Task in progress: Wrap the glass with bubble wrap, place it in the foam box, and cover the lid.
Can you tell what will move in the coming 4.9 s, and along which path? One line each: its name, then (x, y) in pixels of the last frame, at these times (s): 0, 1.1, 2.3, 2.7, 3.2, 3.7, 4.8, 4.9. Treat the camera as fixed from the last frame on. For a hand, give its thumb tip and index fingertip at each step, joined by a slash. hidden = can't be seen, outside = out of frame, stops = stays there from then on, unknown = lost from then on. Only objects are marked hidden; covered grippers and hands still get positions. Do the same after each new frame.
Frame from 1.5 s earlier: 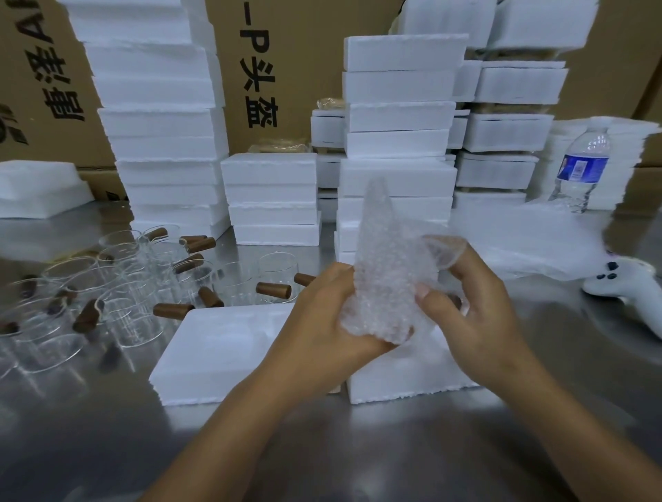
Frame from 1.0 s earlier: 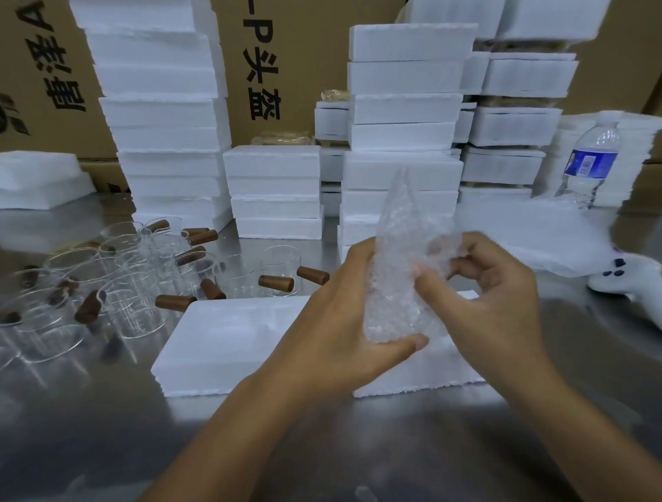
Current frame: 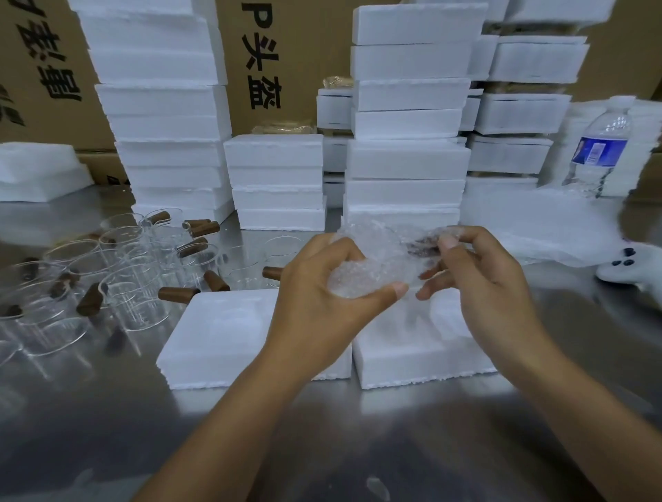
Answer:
bubble-wrapped glass cup with wooden handle: (381, 261) (405, 304) (367, 314) (367, 314) (367, 314) hidden hidden hidden
white foam box base: (422, 340) (422, 340) (449, 344) (404, 344) (393, 370) stops
white foam box lid: (251, 337) (251, 337) (292, 282) (318, 179) (410, 233) (422, 300) (402, 305) (403, 308)
left hand: (412, 282)/(376, 271) (371, 310)/(399, 276) (364, 279)/(316, 155) (278, 143)/(229, 101) (345, 251)/(301, 166) (359, 360)/(322, 236) (325, 346)/(327, 259) (326, 350)/(329, 260)
right hand: (445, 230)/(431, 238) (448, 272)/(451, 299) (476, 291)/(465, 285) (448, 295)/(444, 305) (482, 221)/(459, 236) (461, 254)/(444, 273) (460, 279)/(436, 276) (464, 283)/(431, 274)

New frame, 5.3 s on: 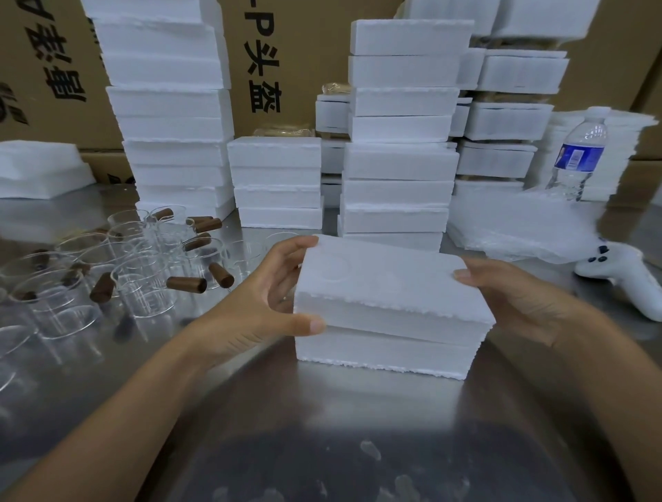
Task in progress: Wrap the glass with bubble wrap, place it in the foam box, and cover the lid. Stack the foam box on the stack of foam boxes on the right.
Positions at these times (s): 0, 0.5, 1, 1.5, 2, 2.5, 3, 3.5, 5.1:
white foam box base: (384, 350) (384, 350) (384, 350) (382, 349) (384, 350) (383, 346) (388, 344) (406, 163) (410, 138)
white foam box lid: (390, 289) (386, 292) (387, 293) (386, 295) (387, 294) (387, 293) (389, 292) (425, 105) (417, 104)
left hand: (325, 330)/(323, 242) (319, 338)/(318, 249) (321, 340)/(318, 261) (319, 343)/(318, 263) (321, 338)/(317, 262) (325, 343)/(317, 261) (328, 345)/(318, 261) (296, 302)/(306, 244) (318, 278)/(345, 281)
right hand: (453, 281)/(421, 269) (447, 279)/(421, 263) (436, 272)/(414, 273) (433, 275)/(418, 278) (439, 268)/(416, 266) (441, 300)/(416, 301) (440, 294)/(421, 296) (491, 109)/(484, 117) (255, 123)/(273, 99)

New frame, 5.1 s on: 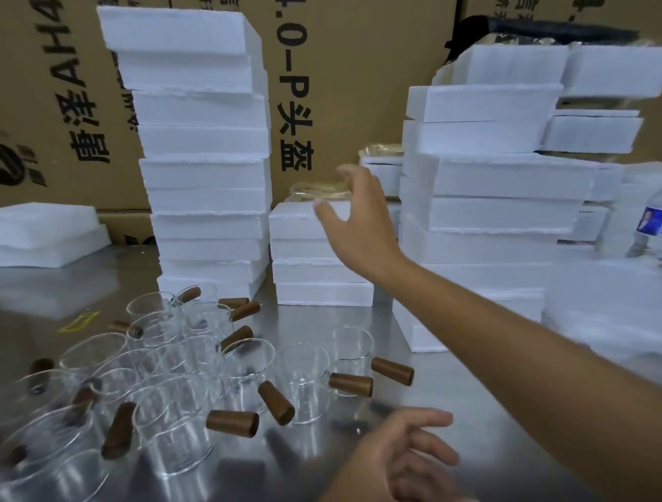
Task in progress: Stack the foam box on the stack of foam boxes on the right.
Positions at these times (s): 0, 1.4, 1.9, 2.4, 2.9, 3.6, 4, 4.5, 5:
white foam box base: (319, 248) hidden hidden hidden (527, 375) outside (615, 499) stops
white foam box lid: (316, 220) hidden hidden hidden (521, 310) (542, 409) (570, 416) (518, 403) (351, 495)

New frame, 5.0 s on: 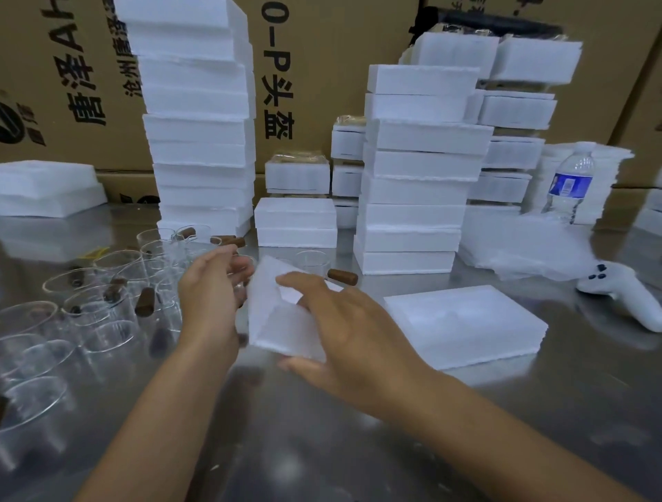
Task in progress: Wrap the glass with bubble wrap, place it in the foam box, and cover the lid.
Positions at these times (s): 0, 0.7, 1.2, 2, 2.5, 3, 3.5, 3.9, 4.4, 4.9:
white foam box lid: (300, 311) (321, 337) stops
glass cup with wooden handle: (313, 267) (313, 267) (321, 270) (394, 244) (337, 244) (350, 246) (367, 239) (341, 234) (307, 222) (394, 253)
clear bubble wrap sheet: hidden hidden hidden hidden hidden (528, 236) (518, 234) (517, 187) (373, 308) (399, 315)
left hand: (232, 249)/(240, 243) (277, 256)/(283, 250) (380, 355)/(374, 332) (389, 231)/(398, 239) (327, 230)/(348, 238) (357, 224)/(355, 231) (371, 223)/(375, 230) (327, 219)/(360, 221) (293, 214)/(332, 210) (424, 255)/(399, 229)
right hand: (274, 356)/(271, 272) (329, 263)/(339, 244) (348, 261)/(350, 271) (443, 248)/(440, 271) (515, 244)/(510, 234) (518, 261)/(530, 237) (535, 230)/(534, 235) (525, 159)/(522, 169) (382, 316)/(365, 307) (433, 273)/(413, 262)

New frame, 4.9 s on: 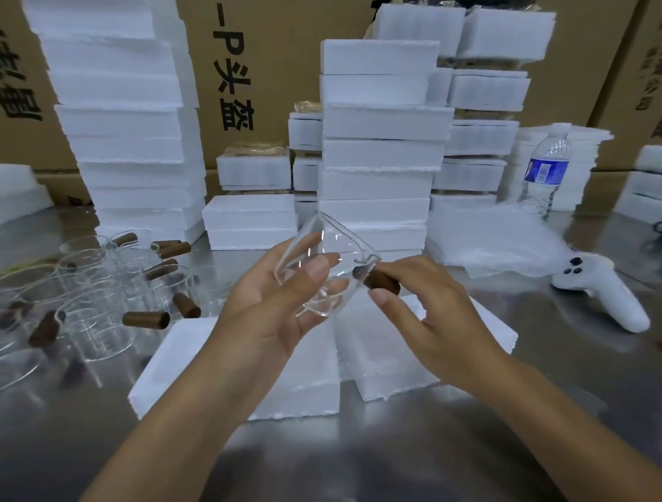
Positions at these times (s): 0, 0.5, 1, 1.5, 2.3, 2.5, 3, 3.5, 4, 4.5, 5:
glass cup with wooden handle: (326, 264) (423, 208) (427, 207) (391, 246) (361, 243) (362, 225) (367, 223) (359, 230) (300, 249) (287, 242) (286, 254)
clear bubble wrap sheet: (336, 336) (321, 322) (327, 310) (364, 279) (346, 249) (367, 237) (376, 248) (386, 263) (350, 254) (339, 198) (335, 199)
left hand: (336, 274)/(328, 235) (378, 279)/(363, 272) (362, 289)/(360, 299) (324, 260)/(328, 260) (397, 268)/(402, 263) (425, 277)/(422, 263) (342, 243)/(324, 220) (346, 243)/(370, 243) (286, 228)/(326, 233) (275, 232)/(311, 214) (292, 251)/(302, 217)
right hand: (373, 286)/(355, 271) (454, 245)/(440, 245) (455, 244)/(444, 253) (437, 260)/(434, 266) (398, 275)/(401, 302) (398, 281)/(400, 297) (401, 278)/(386, 277) (396, 298)/(385, 294) (408, 275)/(394, 270) (411, 106)/(409, 112) (422, 93)/(413, 101)

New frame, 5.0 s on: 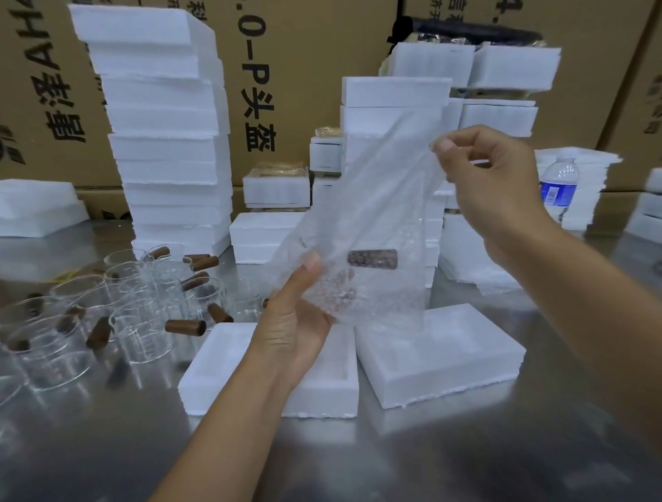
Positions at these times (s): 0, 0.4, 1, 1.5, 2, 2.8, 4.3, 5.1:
glass cup with wooden handle: (321, 271) (352, 280) (336, 269) (356, 288) (378, 313) (381, 308) (381, 313) (376, 295)
clear bubble wrap sheet: (367, 228) (398, 236) (384, 225) (402, 244) (419, 266) (392, 292) (381, 308) (385, 296)
left hand: (330, 270)/(332, 239) (377, 302)/(355, 250) (357, 267)/(333, 236) (393, 301)/(357, 250) (413, 337)/(392, 294) (408, 330)/(384, 285) (419, 344)/(384, 262) (408, 323)/(349, 257)
right hand: (438, 134)/(431, 142) (429, 146)/(422, 134) (397, 257)/(382, 262) (403, 267)/(400, 281) (434, 257)/(428, 269) (418, 274)/(400, 285) (401, 290)/(374, 312) (427, 265)/(422, 273)

